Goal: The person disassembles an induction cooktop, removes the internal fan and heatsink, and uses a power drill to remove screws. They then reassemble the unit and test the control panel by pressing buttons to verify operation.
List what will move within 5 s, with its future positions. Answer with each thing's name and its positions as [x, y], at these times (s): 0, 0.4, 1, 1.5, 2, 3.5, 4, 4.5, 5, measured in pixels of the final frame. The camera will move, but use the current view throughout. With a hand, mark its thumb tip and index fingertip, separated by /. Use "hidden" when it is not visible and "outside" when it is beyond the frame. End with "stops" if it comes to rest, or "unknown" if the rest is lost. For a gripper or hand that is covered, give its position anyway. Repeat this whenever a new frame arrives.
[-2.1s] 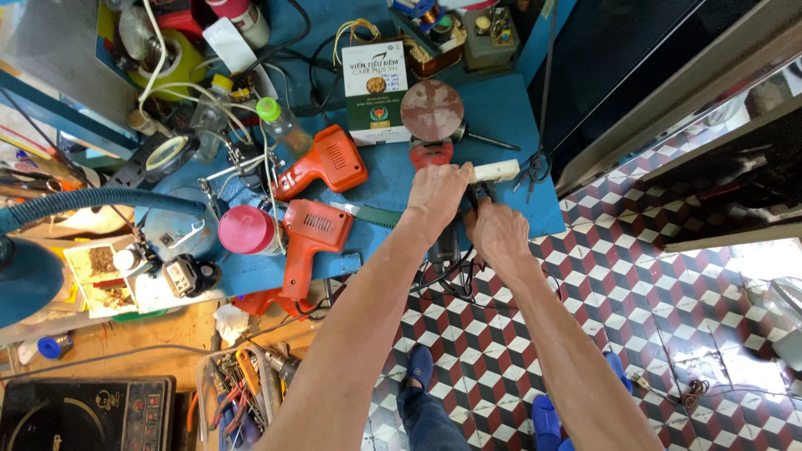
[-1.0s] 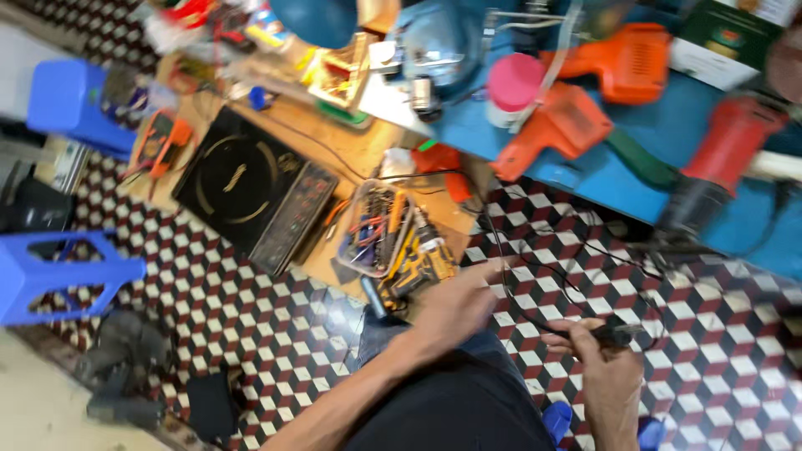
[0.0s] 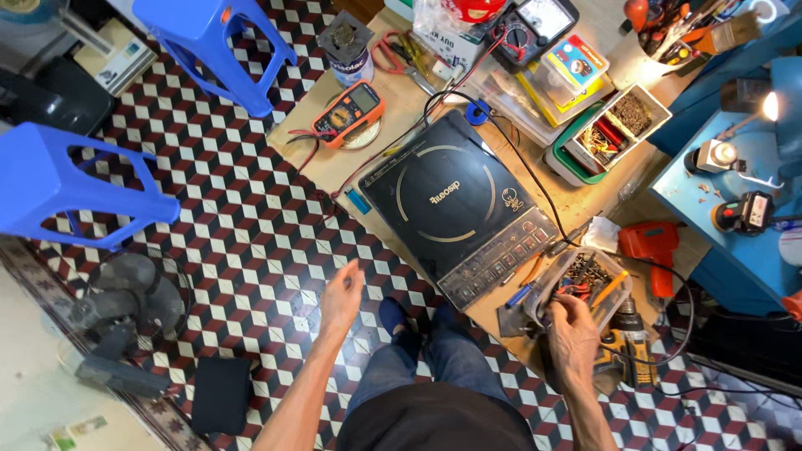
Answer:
black cooktop top cover: [456, 207] [458, 221] [454, 237] [461, 234] [514, 208] [542, 162] [540, 163] [535, 156] [535, 156]
black power plug with cord: [539, 326] hidden hidden hidden hidden [513, 366] stops
left hand: [361, 273]/[354, 261] [378, 172]/[373, 165] [393, 189]/[388, 188] [399, 181]/[395, 177] [453, 113]/[441, 124] [507, 61]/[495, 77] [470, 94]/[470, 95] [380, 193]/[383, 185] [409, 263]/[412, 223]
right hand: [558, 309]/[558, 302] [501, 278]/[499, 279] [509, 301]/[504, 306] [527, 300]/[524, 303] [574, 276]/[564, 286] [649, 199]/[630, 208] [610, 299]/[589, 293] [498, 435]/[498, 430] [579, 392]/[580, 394]

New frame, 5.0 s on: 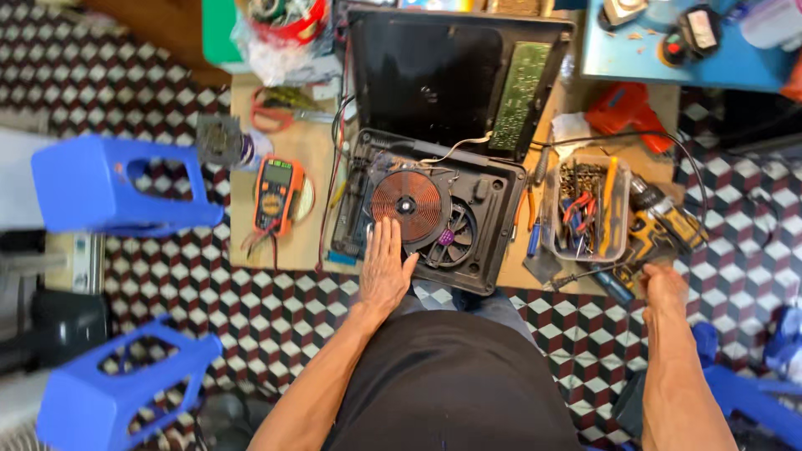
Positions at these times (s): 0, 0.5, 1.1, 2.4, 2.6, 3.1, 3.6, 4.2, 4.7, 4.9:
yellow and black cordless drill: [658, 228] [651, 219] [749, 241] [418, 221] [417, 197] [409, 164] [409, 164] [407, 164] [401, 150] [405, 154]
left hand: [415, 255]/[392, 221] [430, 252]/[395, 224] [431, 260]/[398, 233] [365, 207]/[354, 188] [366, 209]/[357, 191] [365, 210]/[358, 195] [365, 211]/[358, 196] [365, 211]/[360, 195] [362, 213]/[361, 191] [370, 207]/[365, 181]
right hand: [642, 256]/[643, 258] [622, 242]/[629, 243] [689, 252]/[694, 249] [492, 274]/[509, 270] [483, 263]/[493, 263] [481, 246]/[489, 247] [478, 246]/[489, 245] [480, 244]/[491, 246] [473, 227]/[490, 208] [472, 229]/[490, 213]

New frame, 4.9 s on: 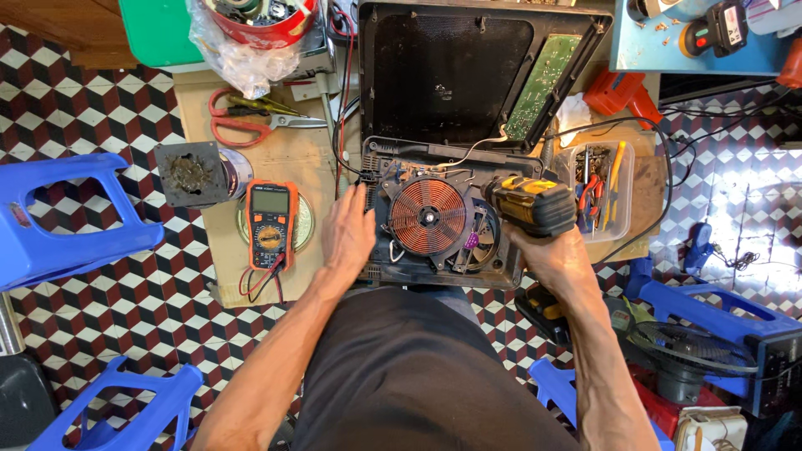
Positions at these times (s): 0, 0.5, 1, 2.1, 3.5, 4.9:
yellow and black cordless drill: [533, 207] [522, 220] [525, 232] [497, 329] [467, 325] [452, 222]
left hand: [376, 211]/[366, 183] [463, 193]/[466, 190] [459, 192]/[460, 195] [433, 273]/[430, 262] [427, 268]/[436, 265] [375, 184]/[374, 178]
right hand: [505, 228]/[515, 207] [497, 236]/[508, 220] [497, 249]/[507, 239] [475, 349]/[479, 333] [454, 340]/[481, 302] [427, 248]/[433, 241]

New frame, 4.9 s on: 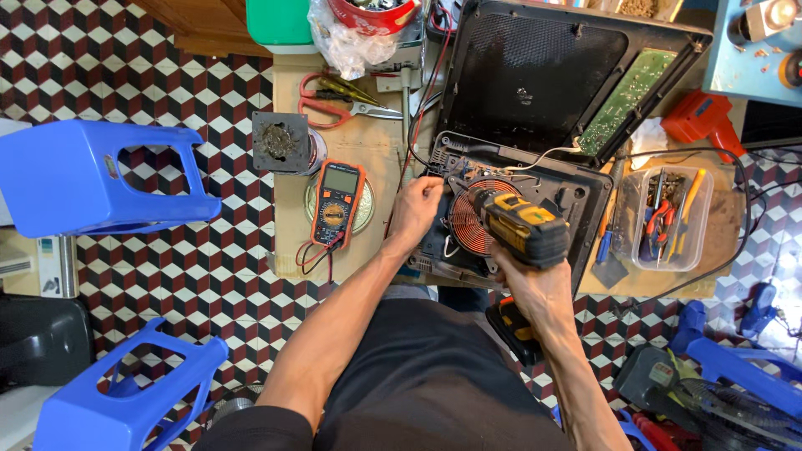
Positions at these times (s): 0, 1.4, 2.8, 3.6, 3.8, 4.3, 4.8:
yellow and black cordless drill: [521, 228] [482, 184] [515, 232] [554, 276] [562, 282] [657, 368] [776, 316]
orange digital multimeter: [336, 204] [336, 204] [336, 204] [318, 199] [317, 200] [323, 211] [323, 211]
left hand: [439, 187]/[438, 181] [452, 189]/[452, 180] [454, 185]/[452, 182] [351, 201]/[352, 199] [348, 199]/[352, 198] [352, 227]/[352, 222] [395, 205]/[406, 211]
right hand: [493, 249]/[498, 245] [468, 212]/[495, 187] [494, 255]/[506, 252] [526, 292]/[536, 287] [532, 298]/[541, 296] [603, 366]/[612, 357] [734, 297]/[719, 279]

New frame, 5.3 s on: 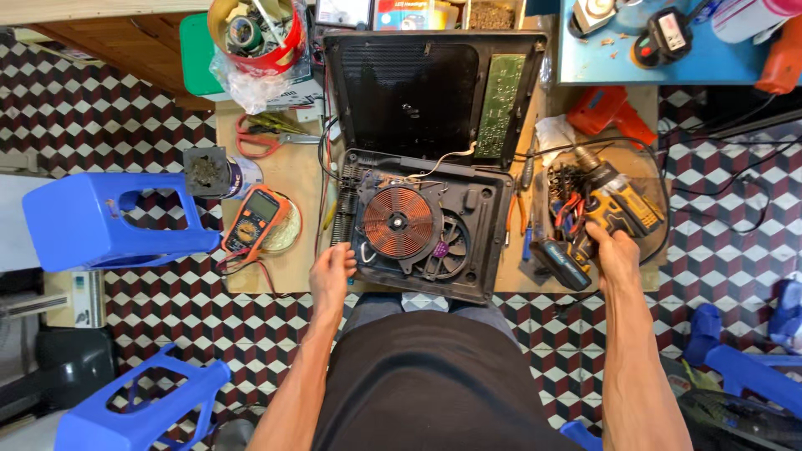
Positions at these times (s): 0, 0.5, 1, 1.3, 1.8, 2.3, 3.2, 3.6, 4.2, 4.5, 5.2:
copper induction coil: [397, 222] [397, 222] [407, 230] [407, 228] [408, 226] [386, 228] [358, 213] [334, 231] [344, 229] stops
yellow and black cordless drill: [614, 207] [569, 231] stops
left hand: [340, 246]/[348, 244] [358, 230]/[359, 220] [369, 233]/[372, 221] [376, 227]/[377, 212] [379, 227]/[381, 213] [373, 232]/[378, 218] [358, 236]/[366, 239] [323, 217]/[351, 226] [351, 236]/[356, 222] [359, 237]/[361, 218] [356, 246]/[359, 226]
right hand: [590, 222]/[589, 220] [475, 275]/[476, 271] [435, 275]/[441, 267] [434, 266]/[444, 260] [438, 262]/[447, 262] [411, 266]/[423, 263] [338, 255]/[348, 251] [328, 262]/[337, 258] [384, 289]/[390, 282] [406, 287]/[416, 274] [433, 297]/[439, 286]

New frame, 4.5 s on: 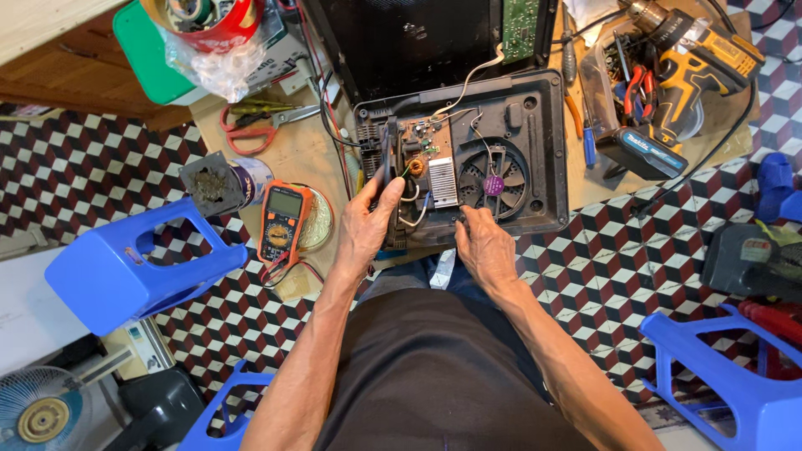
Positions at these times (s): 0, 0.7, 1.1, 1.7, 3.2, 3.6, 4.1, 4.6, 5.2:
copper induction coil: [390, 169] [390, 172] [389, 171] [389, 171] [379, 186] [381, 184] [384, 182] [393, 175] [391, 169]
left hand: [400, 183]/[390, 164] [399, 194]/[391, 173] [399, 196]/[391, 175] [398, 197]/[392, 177] [384, 206]/[383, 186] [386, 205]/[384, 185] [388, 205]/[387, 183] [400, 199]/[391, 176] [399, 193]/[385, 176]
right hand: [459, 226]/[465, 209] [491, 227]/[493, 213] [513, 221]/[512, 206] [510, 210]/[509, 191] [407, 215]/[418, 174] [400, 214]/[411, 171] [397, 215]/[407, 169] [453, 224]/[455, 194] [492, 158]/[481, 147]

